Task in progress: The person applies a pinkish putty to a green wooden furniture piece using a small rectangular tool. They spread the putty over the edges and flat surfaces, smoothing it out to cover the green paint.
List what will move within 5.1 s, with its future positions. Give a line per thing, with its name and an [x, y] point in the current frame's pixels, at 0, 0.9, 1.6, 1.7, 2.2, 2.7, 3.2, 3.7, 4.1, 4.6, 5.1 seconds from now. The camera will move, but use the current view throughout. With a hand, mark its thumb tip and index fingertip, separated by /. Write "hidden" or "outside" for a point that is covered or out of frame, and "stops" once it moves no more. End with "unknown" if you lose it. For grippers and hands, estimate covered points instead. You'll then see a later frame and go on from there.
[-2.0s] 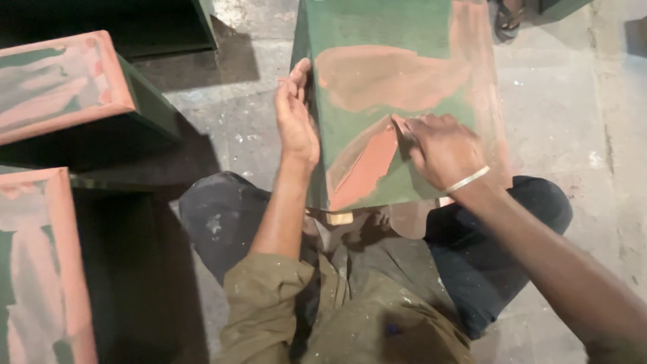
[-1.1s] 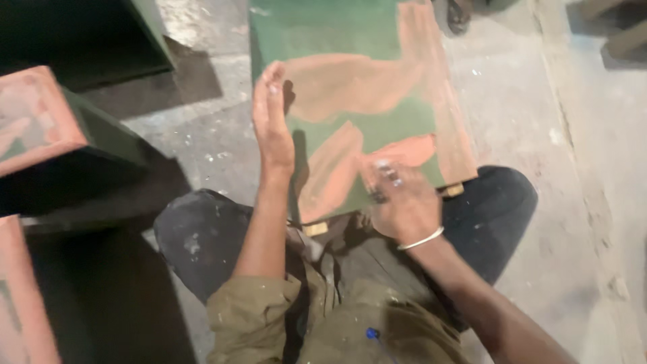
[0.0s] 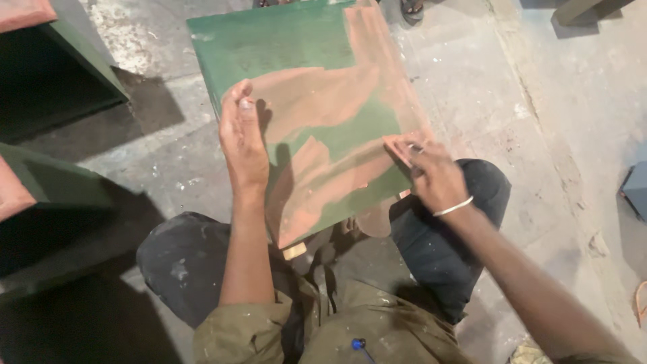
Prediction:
small rectangular putty scraper: [398, 151] [340, 206] [401, 141] [411, 133] [413, 142] [338, 226] [497, 228] [428, 218] [409, 236] [398, 210] [403, 204]
left hand: [244, 100]/[245, 83] [243, 93]/[248, 77] [250, 101]/[249, 87] [248, 100]/[249, 85] [233, 103]/[237, 86] [235, 110]/[236, 93] [381, 183]/[379, 159] [388, 163]/[381, 144] [371, 166]/[360, 146] [386, 158]/[376, 133] [391, 160]/[377, 135]
right hand: [417, 166]/[396, 139] [359, 217]/[344, 200] [402, 148]/[401, 145] [418, 137]/[410, 125] [426, 152]/[408, 137] [354, 241]/[331, 223] [503, 233]/[500, 232] [436, 228]/[434, 223] [412, 239]/[414, 232] [398, 211]/[397, 210] [399, 202]/[403, 201]

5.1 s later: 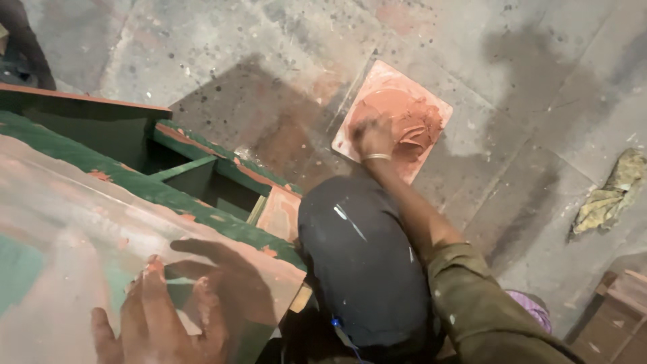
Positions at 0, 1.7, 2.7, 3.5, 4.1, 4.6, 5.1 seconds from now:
small rectangular putty scraper: [362, 131] [341, 1] outside outside outside outside outside
left hand: [203, 279]/[154, 266] [121, 345]/[78, 318] outside outside outside outside outside
right hand: [356, 134]/[362, 127] [338, 24]/outside outside outside outside outside outside

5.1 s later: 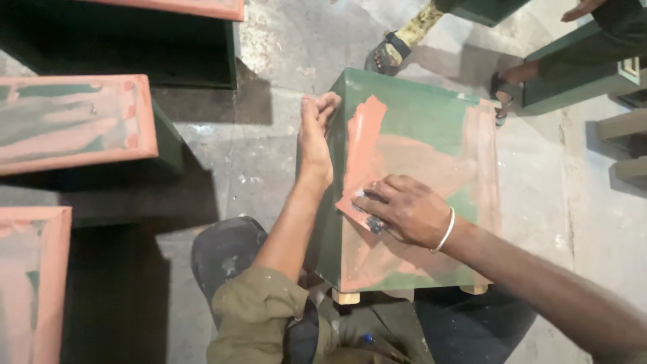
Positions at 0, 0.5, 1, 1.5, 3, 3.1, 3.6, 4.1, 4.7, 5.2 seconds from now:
small rectangular putty scraper: [360, 207] [364, 184] [361, 157] [374, 98] [355, 90] [352, 95] [355, 89] [377, 91] [363, 96] [440, 134]
left hand: [305, 105]/[333, 99] [305, 89]/[334, 90] [301, 83]/[332, 82] [308, 86]/[337, 86] [295, 85]/[314, 80] [292, 84]/[312, 79] [299, 83]/[306, 74] [301, 85]/[304, 75] [311, 85]/[310, 71] [320, 84]/[321, 69]
right hand: [387, 213]/[362, 194] [382, 192]/[368, 180] [369, 170]/[352, 157] [395, 113]/[377, 93] [368, 92]/[351, 78] [362, 95]/[350, 87] [369, 88]/[348, 79] [390, 88]/[368, 84] [376, 99]/[357, 80] [470, 133]/[443, 124]

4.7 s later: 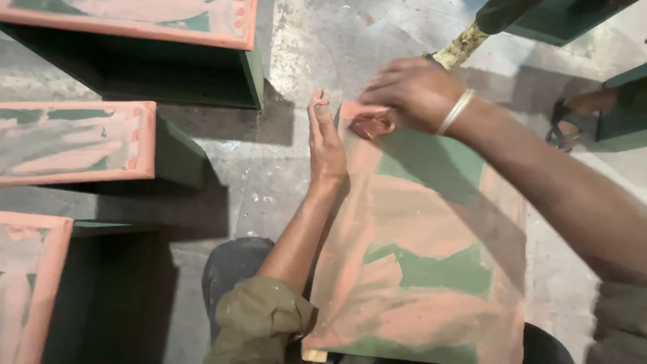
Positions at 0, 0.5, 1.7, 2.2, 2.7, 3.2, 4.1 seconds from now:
small rectangular putty scraper: [372, 114] [457, 150] [395, 105] [509, 147] [451, 124] [464, 184] [510, 142]
left hand: [317, 106]/[318, 89] [326, 105]/[329, 87] [349, 111]/[344, 98] [383, 122]/[368, 103] [377, 125]/[364, 107] [381, 128]/[369, 109] [385, 131]/[371, 110]
right hand: [386, 117]/[365, 98] [491, 149]/[460, 139] [401, 100]/[411, 99] [519, 130]/[531, 138] [461, 95]/[469, 111] [473, 203]/[458, 181] [506, 142]/[517, 157]

